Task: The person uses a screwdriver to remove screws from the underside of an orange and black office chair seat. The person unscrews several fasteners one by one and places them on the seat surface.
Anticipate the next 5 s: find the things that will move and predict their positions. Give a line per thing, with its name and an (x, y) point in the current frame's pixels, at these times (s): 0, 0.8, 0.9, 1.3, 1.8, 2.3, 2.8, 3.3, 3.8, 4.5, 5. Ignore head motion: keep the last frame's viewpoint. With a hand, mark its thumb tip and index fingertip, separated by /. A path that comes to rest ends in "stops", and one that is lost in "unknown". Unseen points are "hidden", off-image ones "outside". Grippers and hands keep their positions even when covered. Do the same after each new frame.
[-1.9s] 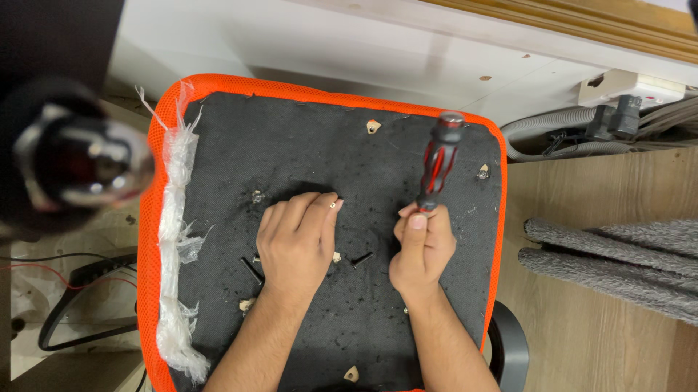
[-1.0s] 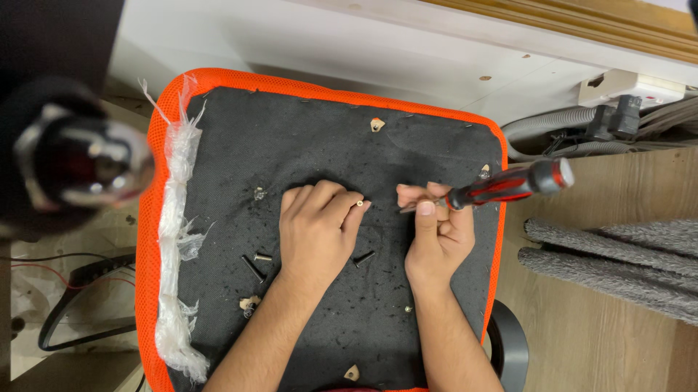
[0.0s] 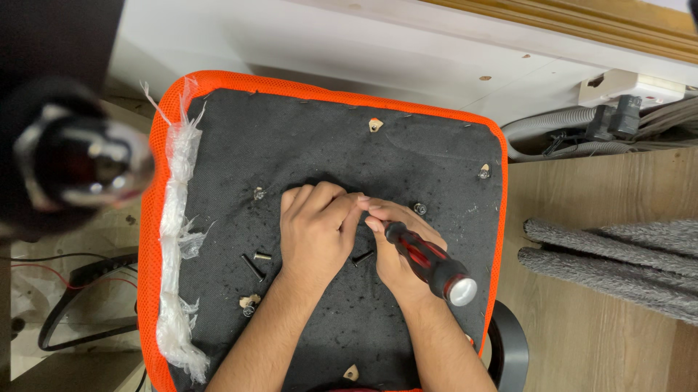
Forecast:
red and black screwdriver: (422, 258) (408, 225) (412, 219) (415, 230) (382, 235) (384, 226) (402, 230) (412, 227) (397, 219) (409, 240) (432, 204)
right hand: (368, 216)/(371, 212) (357, 209)/(368, 201) (357, 205)/(370, 201) (370, 208)/(365, 199) (357, 208)/(352, 197) (357, 207)/(354, 198) (364, 209)/(353, 201) (370, 208)/(357, 196) (360, 203)/(360, 203) (361, 210)/(359, 203) (366, 197)/(369, 194)

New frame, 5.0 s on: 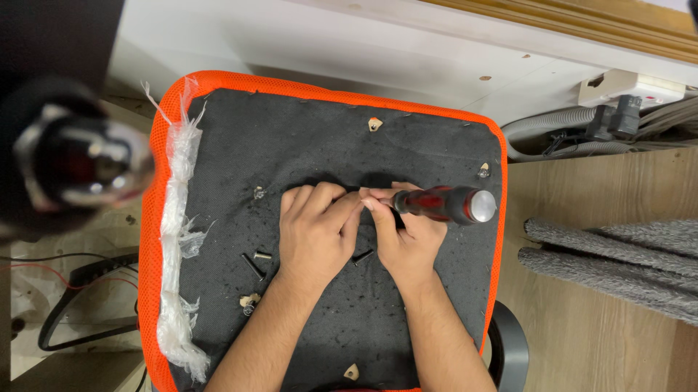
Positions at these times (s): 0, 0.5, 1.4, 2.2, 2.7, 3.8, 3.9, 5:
red and black screwdriver: (432, 204) (412, 211) (392, 197) (387, 237) (375, 156) (345, 176) (345, 176) (360, 171)
left hand: (358, 201)/(361, 194) (361, 201)/(360, 184) (358, 202)/(356, 175) (359, 202)/(356, 173) (362, 201)/(348, 201) (355, 199)/(341, 214) stops
right hand: (366, 197)/(369, 193) (362, 203)/(365, 196) (363, 199)/(366, 194) (351, 207)/(364, 204) (381, 214)/(383, 205) (366, 223)/(373, 226) (365, 224)/(372, 228) (373, 220)/(378, 225)

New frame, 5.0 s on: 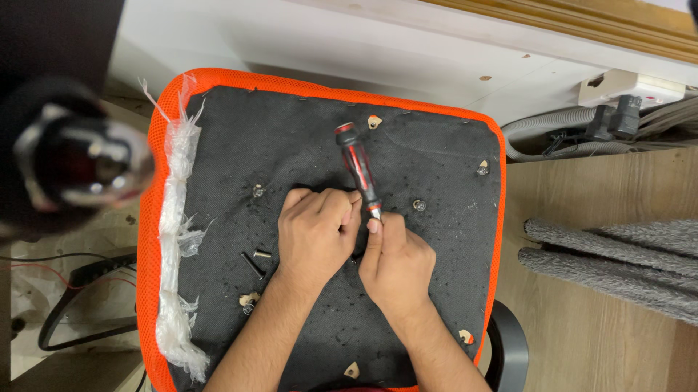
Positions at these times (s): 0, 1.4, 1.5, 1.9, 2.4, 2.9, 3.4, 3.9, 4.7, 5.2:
red and black screwdriver: (360, 171) (463, 220) (455, 224) (424, 256) (432, 242) (425, 233) (432, 227) (405, 237) (429, 223) (414, 228)
left hand: (360, 197)/(345, 216) (364, 200)/(365, 195) (363, 199)/(361, 195) stops
right hand: (373, 219)/(378, 225) (394, 210)/(390, 201) (384, 211)/(380, 203) (375, 219)/(373, 210) (378, 214)/(376, 204) (370, 207)/(367, 200) (371, 207)/(371, 190) (368, 211)/(363, 198) (369, 203)/(367, 192) (361, 203)/(364, 194)

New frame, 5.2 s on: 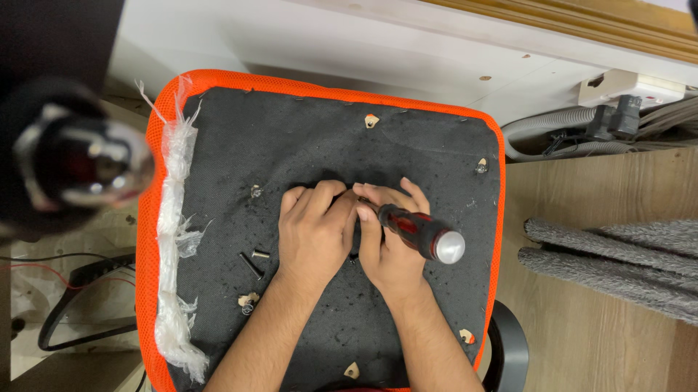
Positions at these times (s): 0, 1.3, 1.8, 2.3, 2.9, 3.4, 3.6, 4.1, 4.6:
red and black screwdriver: (412, 229) (411, 268) (432, 233) (429, 227) (422, 214) (423, 219) (423, 234) (433, 190) (356, 165)
left hand: (356, 200)/(354, 194) (358, 198)/(354, 199) (360, 200)/(358, 195) (359, 198)/(357, 194) (360, 198)/(358, 191) (357, 198)/(354, 183) (357, 199)/(355, 185) (358, 199)/(352, 194) (358, 197)/(345, 207)
right hand: (359, 203)/(362, 194) (363, 213)/(358, 203) (372, 202)/(365, 195) (368, 200)/(359, 191) (362, 199)/(368, 195) (357, 200)/(364, 195) (364, 202)/(365, 191) (389, 217)/(384, 210) (367, 211)/(372, 206)

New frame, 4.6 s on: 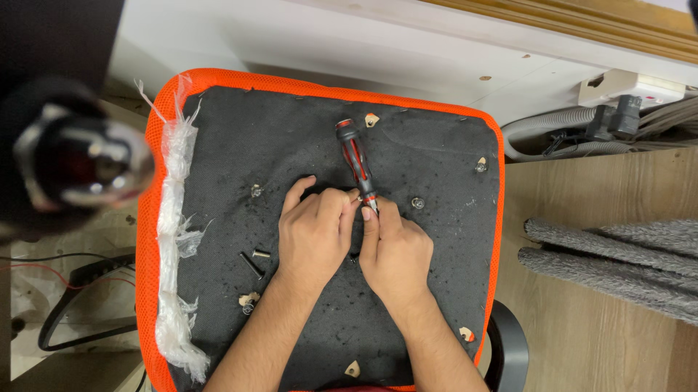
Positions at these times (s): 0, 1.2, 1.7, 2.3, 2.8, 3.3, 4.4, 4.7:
red and black screwdriver: (357, 164) (343, 165) (355, 164) (520, 226) (449, 259) (431, 262) (391, 233) (411, 201)
left hand: (358, 197)/(345, 206) (346, 195)/(333, 208) (353, 195)/(345, 207) (364, 198)/(357, 190) (361, 199)/(356, 191) (358, 201)/(357, 189) (354, 198)/(353, 188) (355, 195)/(351, 186)
right hand: (368, 211)/(372, 205) (359, 209)/(364, 206) (367, 210)/(373, 205) (443, 215)/(440, 212) (386, 216)/(393, 209) (373, 216)/(376, 209) (349, 202)/(357, 197) (356, 191)/(361, 187)

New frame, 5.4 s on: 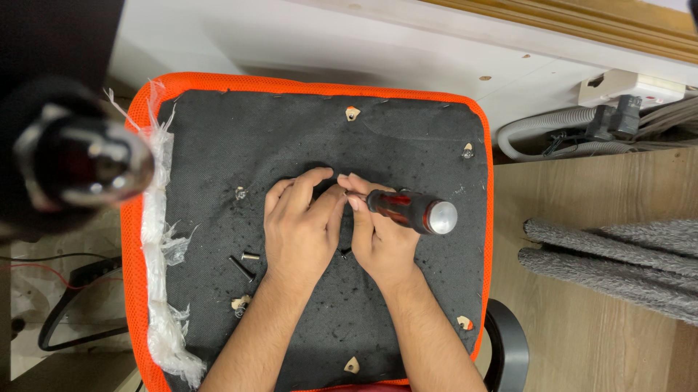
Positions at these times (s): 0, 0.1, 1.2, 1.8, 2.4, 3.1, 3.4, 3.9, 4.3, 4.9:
red and black screwdriver: (400, 208) (388, 204) (402, 215) (408, 228) (402, 225) (370, 239) (397, 220) (422, 210) (423, 207) (406, 200)
right hand: (351, 192)/(348, 183) (348, 193)/(346, 188) (351, 196)/(357, 192) (346, 198)/(345, 189) (339, 200)/(347, 193) (345, 202)/(336, 193) (343, 196)/(352, 194) (357, 192)/(357, 185) (354, 190)/(361, 188) (352, 192)/(354, 188)

